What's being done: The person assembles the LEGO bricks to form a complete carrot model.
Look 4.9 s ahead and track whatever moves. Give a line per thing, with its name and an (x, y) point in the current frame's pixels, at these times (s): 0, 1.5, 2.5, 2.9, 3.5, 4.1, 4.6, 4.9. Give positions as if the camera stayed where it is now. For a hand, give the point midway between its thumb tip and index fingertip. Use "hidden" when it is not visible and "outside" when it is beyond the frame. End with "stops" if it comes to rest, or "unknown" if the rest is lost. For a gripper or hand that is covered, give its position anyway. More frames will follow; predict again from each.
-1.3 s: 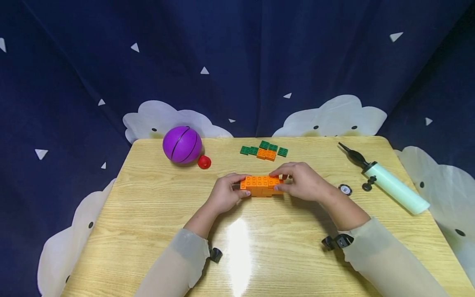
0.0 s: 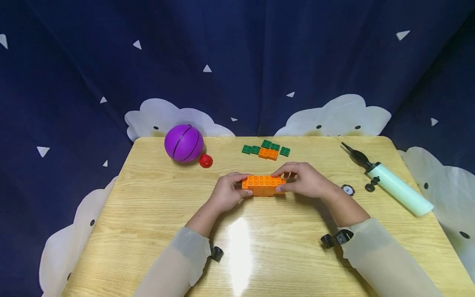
small orange LEGO brick: (273, 154) (272, 154) (274, 160) (276, 163) (279, 164) (277, 165) (274, 171) (272, 176)
right hand: (276, 183) (276, 157) (278, 163) (280, 164) (281, 163) (279, 164) (276, 170) (274, 174)

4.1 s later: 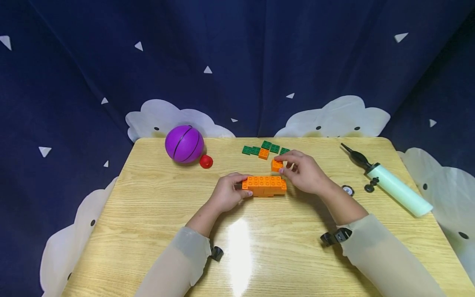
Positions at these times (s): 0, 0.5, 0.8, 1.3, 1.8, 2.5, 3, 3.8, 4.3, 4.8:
small orange LEGO brick: (277, 166) (274, 172) (272, 176) stops
right hand: (279, 165) (276, 170) (274, 175) (272, 179) (272, 180) (272, 180) (274, 178) (271, 162) (267, 158) (266, 155)

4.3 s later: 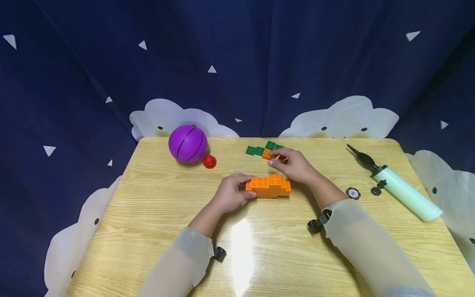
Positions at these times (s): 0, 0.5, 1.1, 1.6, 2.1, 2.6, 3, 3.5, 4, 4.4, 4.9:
small orange LEGO brick: (267, 153) (267, 154) (267, 154) (268, 156) (269, 158) (270, 162) (271, 162) (270, 164) (267, 167) (263, 173) (262, 180)
right hand: (271, 159) (270, 156) (269, 154) (270, 155) (272, 157) (273, 160) (274, 162) (273, 163) (270, 167) (266, 172) (265, 179)

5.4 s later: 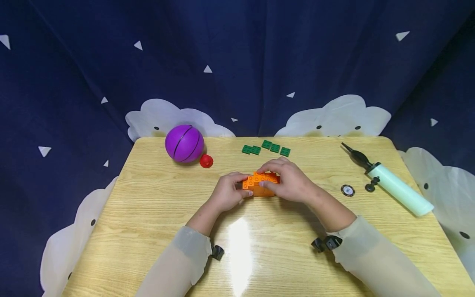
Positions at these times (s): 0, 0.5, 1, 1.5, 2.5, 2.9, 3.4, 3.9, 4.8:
right hand: (261, 179) (261, 179) (261, 180) (262, 178) (278, 160) (283, 157) (287, 153) (286, 151) (288, 155)

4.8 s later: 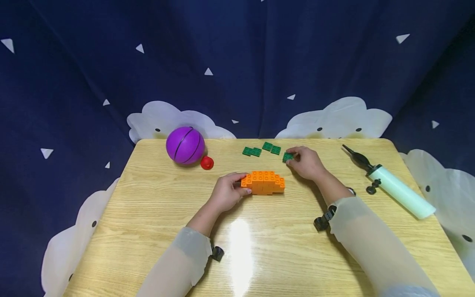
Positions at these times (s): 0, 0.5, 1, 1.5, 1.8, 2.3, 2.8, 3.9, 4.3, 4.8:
flat green LEGO piece: (288, 158) (287, 159) (284, 162) (281, 165) (279, 169) (276, 174) stops
right hand: (289, 157) (288, 159) (285, 161) (281, 165) (280, 168) (275, 173) (275, 175) (274, 176) (275, 176) (278, 168)

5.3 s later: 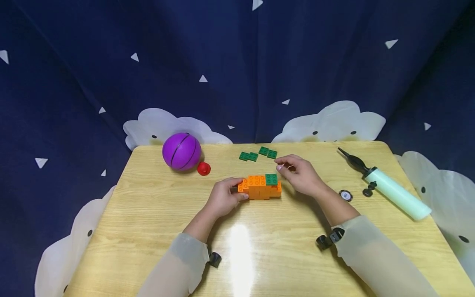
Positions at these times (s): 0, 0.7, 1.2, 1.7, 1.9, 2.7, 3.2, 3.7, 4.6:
flat green LEGO piece: (272, 154) (272, 154) (272, 154) (272, 154) (272, 155) (272, 158) (270, 159) (267, 162) (261, 172)
right hand: (278, 164) (278, 158) (276, 155) (274, 155) (274, 156) (275, 159) (274, 160) (270, 162) (265, 172)

